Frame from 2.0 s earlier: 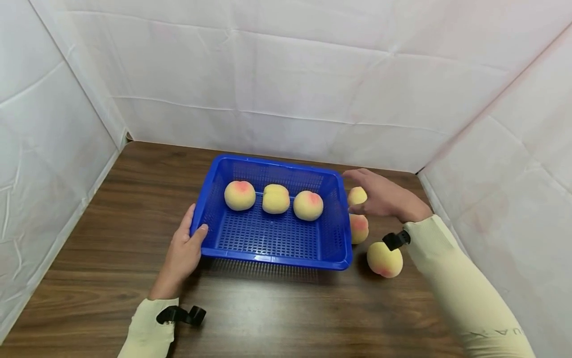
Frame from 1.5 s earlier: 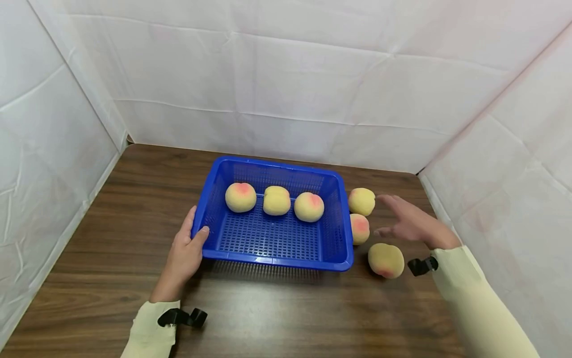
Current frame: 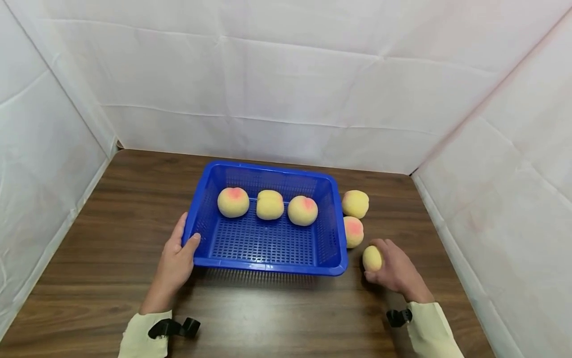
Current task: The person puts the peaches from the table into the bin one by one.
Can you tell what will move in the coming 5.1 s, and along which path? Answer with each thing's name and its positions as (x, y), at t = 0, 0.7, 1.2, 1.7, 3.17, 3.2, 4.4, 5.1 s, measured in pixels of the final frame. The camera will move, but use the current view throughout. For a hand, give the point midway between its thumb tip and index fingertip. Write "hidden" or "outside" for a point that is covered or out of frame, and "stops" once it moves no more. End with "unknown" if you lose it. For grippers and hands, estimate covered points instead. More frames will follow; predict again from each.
yellow peach with pink blush: (376, 260) (377, 259) (381, 256) (385, 252) (401, 240) (401, 240) (389, 233) (382, 230)
right hand: (368, 257) (368, 255) (371, 253) (375, 249) (390, 237) (390, 237) (378, 232) (371, 230)

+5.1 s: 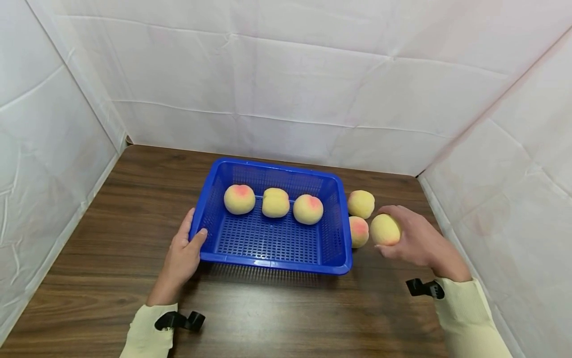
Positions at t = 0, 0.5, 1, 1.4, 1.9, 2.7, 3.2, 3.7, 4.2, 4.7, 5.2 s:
yellow peach with pink blush: (387, 231) (381, 225) (373, 222) (365, 218) (357, 215) (344, 212) (336, 211) (326, 209) (317, 208) (308, 207) (297, 208)
right hand: (376, 230) (370, 225) (363, 222) (355, 220) (346, 217) (335, 215) (327, 215) (318, 212) (309, 212) (301, 210) (291, 210)

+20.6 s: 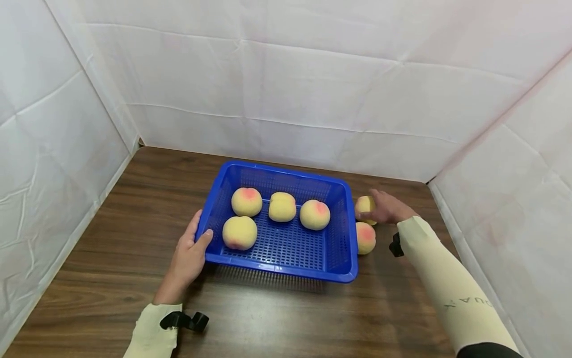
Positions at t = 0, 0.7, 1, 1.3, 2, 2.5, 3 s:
yellow peach with pink blush: (366, 209) (365, 207) (365, 206) (366, 205) (371, 203) (378, 200) hidden

